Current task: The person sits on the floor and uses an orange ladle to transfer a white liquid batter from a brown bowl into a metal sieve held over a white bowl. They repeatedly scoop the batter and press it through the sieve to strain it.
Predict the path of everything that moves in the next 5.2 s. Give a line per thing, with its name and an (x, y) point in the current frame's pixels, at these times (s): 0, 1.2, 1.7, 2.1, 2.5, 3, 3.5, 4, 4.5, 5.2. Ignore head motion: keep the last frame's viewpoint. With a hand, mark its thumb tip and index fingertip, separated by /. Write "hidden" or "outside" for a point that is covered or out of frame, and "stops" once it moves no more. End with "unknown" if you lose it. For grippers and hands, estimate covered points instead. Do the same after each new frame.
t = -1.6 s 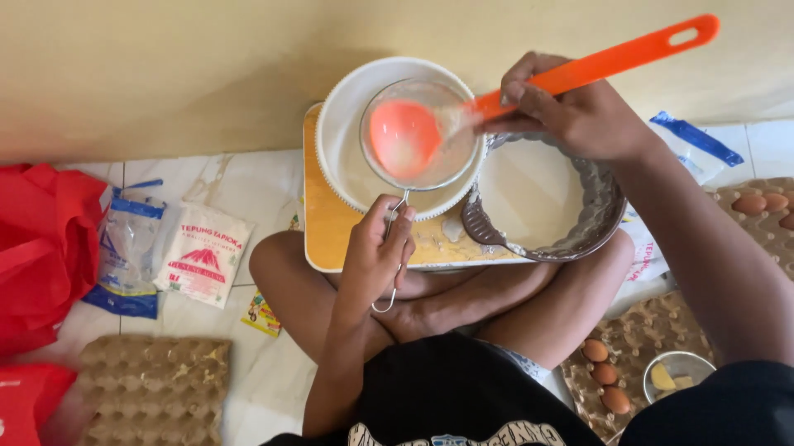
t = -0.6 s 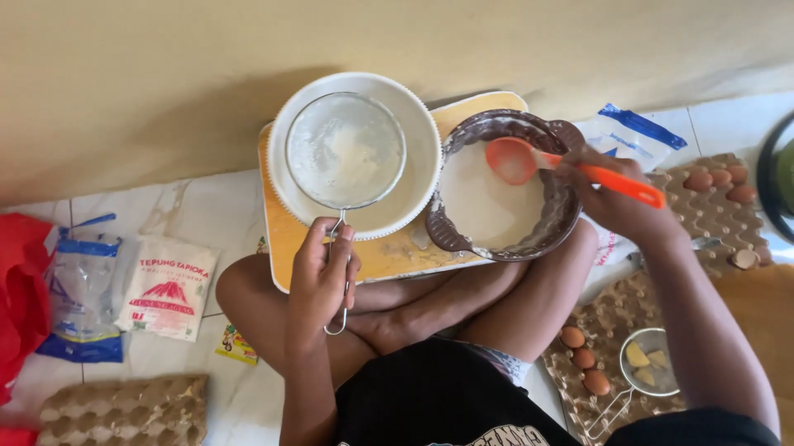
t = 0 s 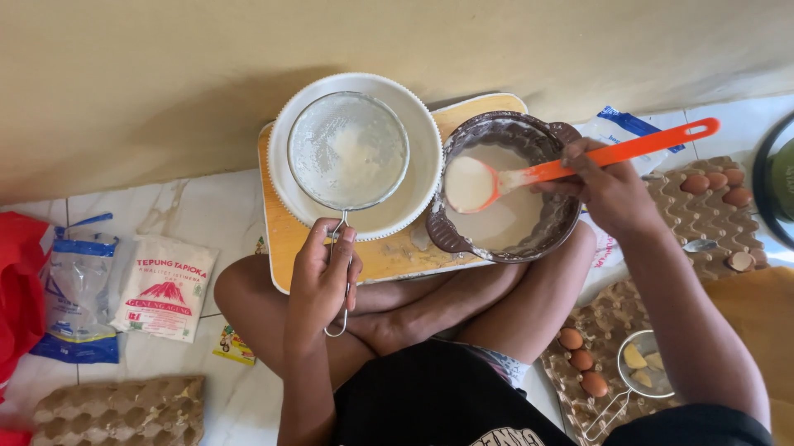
orange plastic ladle: (546, 172) (472, 69) (463, 33) (471, 27) (457, 107) (571, 170) (527, 182) (580, 139) (468, 104) (443, 131)
metal sieve with wire handle: (349, 151) (366, 159) (358, 156) (354, 151) (348, 147) (354, 149) (343, 146) (354, 151) (369, 165) (351, 158)
left hand: (350, 230)/(352, 245) (365, 231)/(370, 234) (358, 231)/(363, 236) (352, 226)/(359, 232) (350, 223)/(355, 229) (353, 227)/(358, 237) (345, 225)/(349, 238) (353, 230)/(356, 241) (364, 239)/(368, 246) (352, 236)/(354, 244)
right hand: (573, 151)/(570, 165) (512, 43)/(514, 61) (523, 11)/(523, 26) (566, 72)/(548, 93) (524, 159)/(516, 152) (599, 164)/(590, 172) (548, 161)/(542, 172) (635, 107)/(628, 132) (503, 87)/(497, 102) (472, 104)/(471, 122)

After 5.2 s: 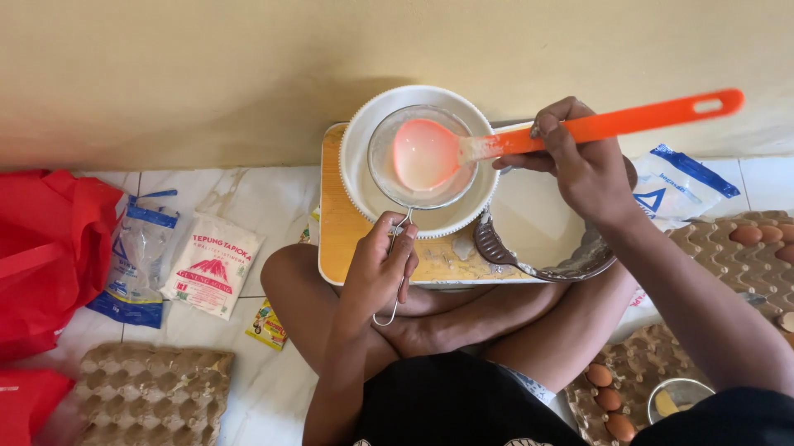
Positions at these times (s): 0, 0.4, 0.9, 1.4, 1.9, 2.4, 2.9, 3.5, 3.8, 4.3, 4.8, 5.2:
orange plastic ladle: (515, 142) (492, 125) (505, 107) (483, 123) (507, 103) (469, 103) (501, 100) (476, 150) (500, 146) (515, 153) (487, 162) (475, 188)
metal sieve with wire handle: (423, 159) (424, 160) (424, 160) (423, 160) (427, 162) (423, 163) (423, 160) (416, 151) (415, 146) (410, 146) (430, 155) (424, 156)
right hand: (547, 120)/(542, 137) (521, 96)/(521, 117) (523, 61)/(523, 92) (502, 97)/(501, 117) (512, 64)/(516, 89) (479, 80)/(483, 96) (504, 68)/(509, 84) (495, 167)/(481, 176) (554, 169)/(512, 178) (590, 169)/(550, 188) (515, 195)/(493, 186) (523, 251)/(487, 219)

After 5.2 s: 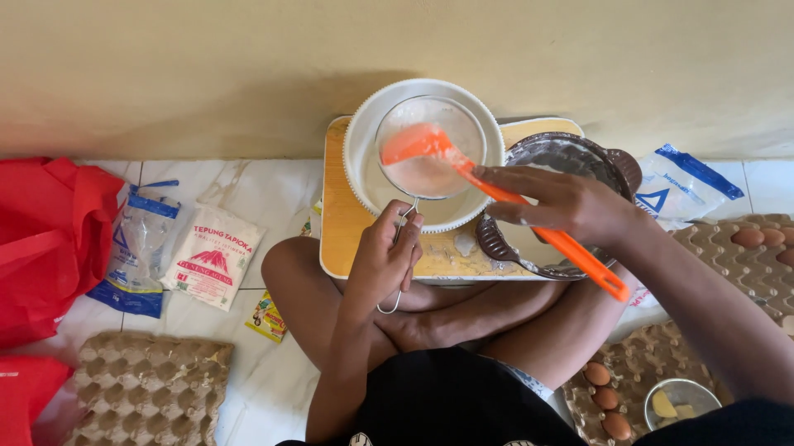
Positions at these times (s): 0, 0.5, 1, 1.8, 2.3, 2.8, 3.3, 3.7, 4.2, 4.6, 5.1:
orange plastic ladle: (481, 181) (478, 184) (472, 180) (497, 186) (490, 171) (484, 164) (503, 152) (498, 172) (496, 137) (504, 128) (497, 104)
metal sieve with wire handle: (431, 149) (421, 147) (419, 148) (422, 149) (413, 146) (418, 141) (425, 142) (435, 145) (430, 147) (431, 148) (422, 147)
right hand: (528, 246)/(492, 213) (523, 247)/(488, 212) (511, 249)/(479, 206) (516, 214)/(501, 215) (513, 202)/(501, 202) (503, 184)/(496, 191) (530, 184)/(518, 191) (538, 213)/(503, 199) (517, 161)/(506, 159) (528, 108)/(519, 115) (518, 87)/(513, 96)

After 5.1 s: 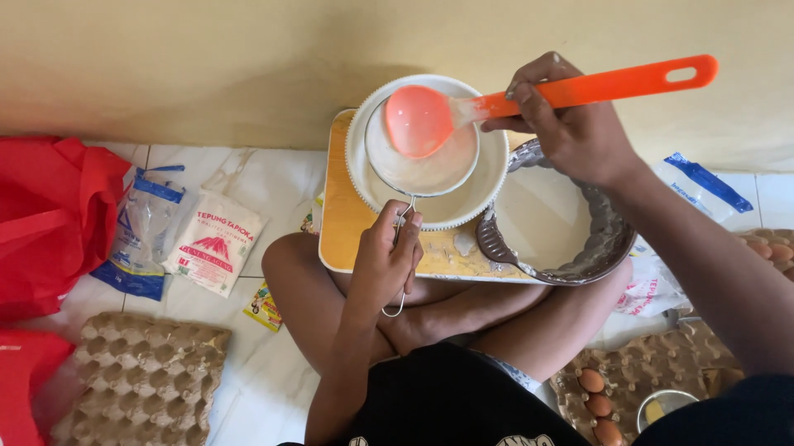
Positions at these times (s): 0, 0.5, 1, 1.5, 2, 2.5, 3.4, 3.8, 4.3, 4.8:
orange plastic ladle: (499, 105) (531, 97) (512, 114) (509, 88) (529, 86) (503, 102) (525, 82) (497, 109) (491, 86) (508, 78)
metal sieve with wire handle: (422, 145) (434, 147) (432, 138) (444, 151) (445, 144) (434, 133) (431, 137) (427, 137) (426, 150) (432, 145)
left hand: (420, 217)/(417, 230) (429, 220)/(427, 230) (428, 213)/(424, 225) (440, 224)/(437, 233) (441, 219)/(437, 230) (431, 217)/(426, 232) stops
right hand: (521, 89)/(515, 98) (545, 68)/(545, 83) (530, 85)/(528, 99) (509, 92)/(488, 103) (535, 59)/(538, 72) (527, 90)/(521, 91) (553, 71)/(544, 78) (521, 101)/(514, 105) (510, 72)/(497, 72) (524, 62)/(515, 67)

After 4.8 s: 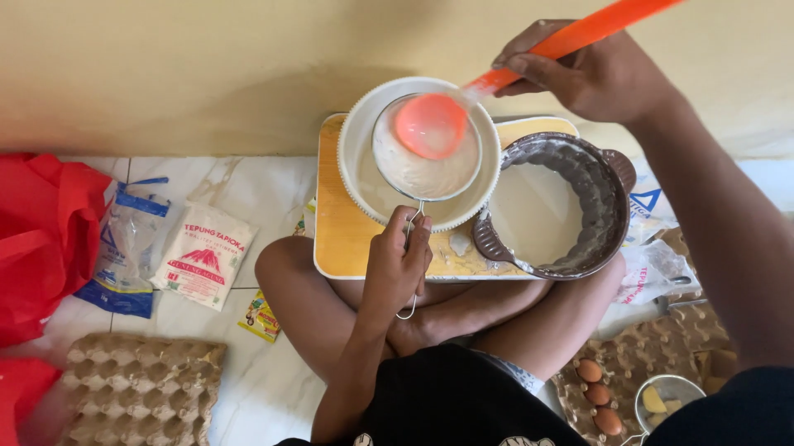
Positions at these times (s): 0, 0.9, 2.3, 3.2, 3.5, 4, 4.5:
orange plastic ladle: (499, 78) (516, 105) (510, 120) (523, 113) (521, 150) (514, 141) (505, 156)
metal sieve with wire handle: (426, 147) (438, 156) (424, 134) (423, 126) (419, 123) (418, 127) (406, 125)
left hand: (429, 221)/(426, 235) (435, 229)/(434, 242) (419, 217)/(427, 223) (414, 212)/(420, 218) (410, 212)/(413, 215) stops
right hand: (514, 62)/(505, 67) (530, 71)/(527, 92) (534, 147)/(518, 153) (549, 150)/(534, 152) (537, 174)/(526, 181) (560, 195)/(514, 170) (537, 178)/(518, 180)

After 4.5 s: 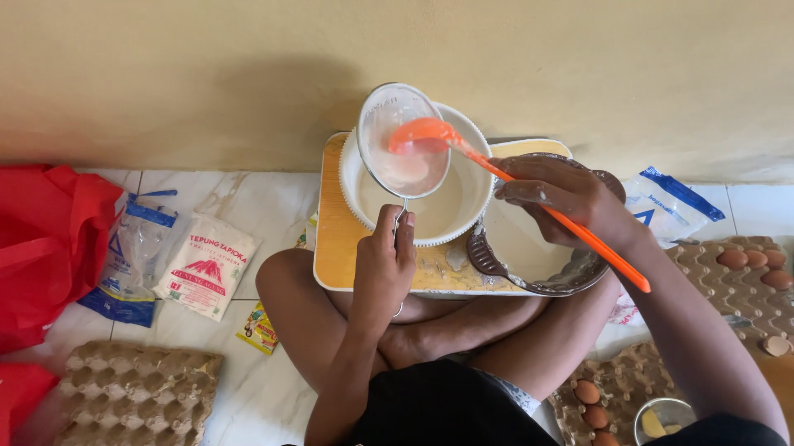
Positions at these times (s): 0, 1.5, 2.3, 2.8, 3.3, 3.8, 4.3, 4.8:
orange plastic ladle: (494, 171) (499, 186) (487, 189) (524, 142) (497, 138) (483, 140) (488, 126) (481, 115)
metal sieve with wire handle: (403, 141) (427, 161) (422, 168) (419, 164) (424, 163) (419, 166) (428, 166) (432, 167)
left hand: (410, 220)/(405, 227) (416, 234)/(424, 242) (409, 239)/(415, 248) (411, 233)/(407, 247) (419, 231)/(413, 245) (407, 234)/(414, 245) (417, 233)/(415, 247) (420, 234)/(415, 246)
right hand: (524, 192)/(506, 194) (534, 238)/(500, 212) (503, 209)/(488, 210) (559, 147)/(548, 149) (522, 115)/(514, 131) (497, 123)/(484, 130) (508, 112)/(494, 117) (499, 98)/(491, 105)

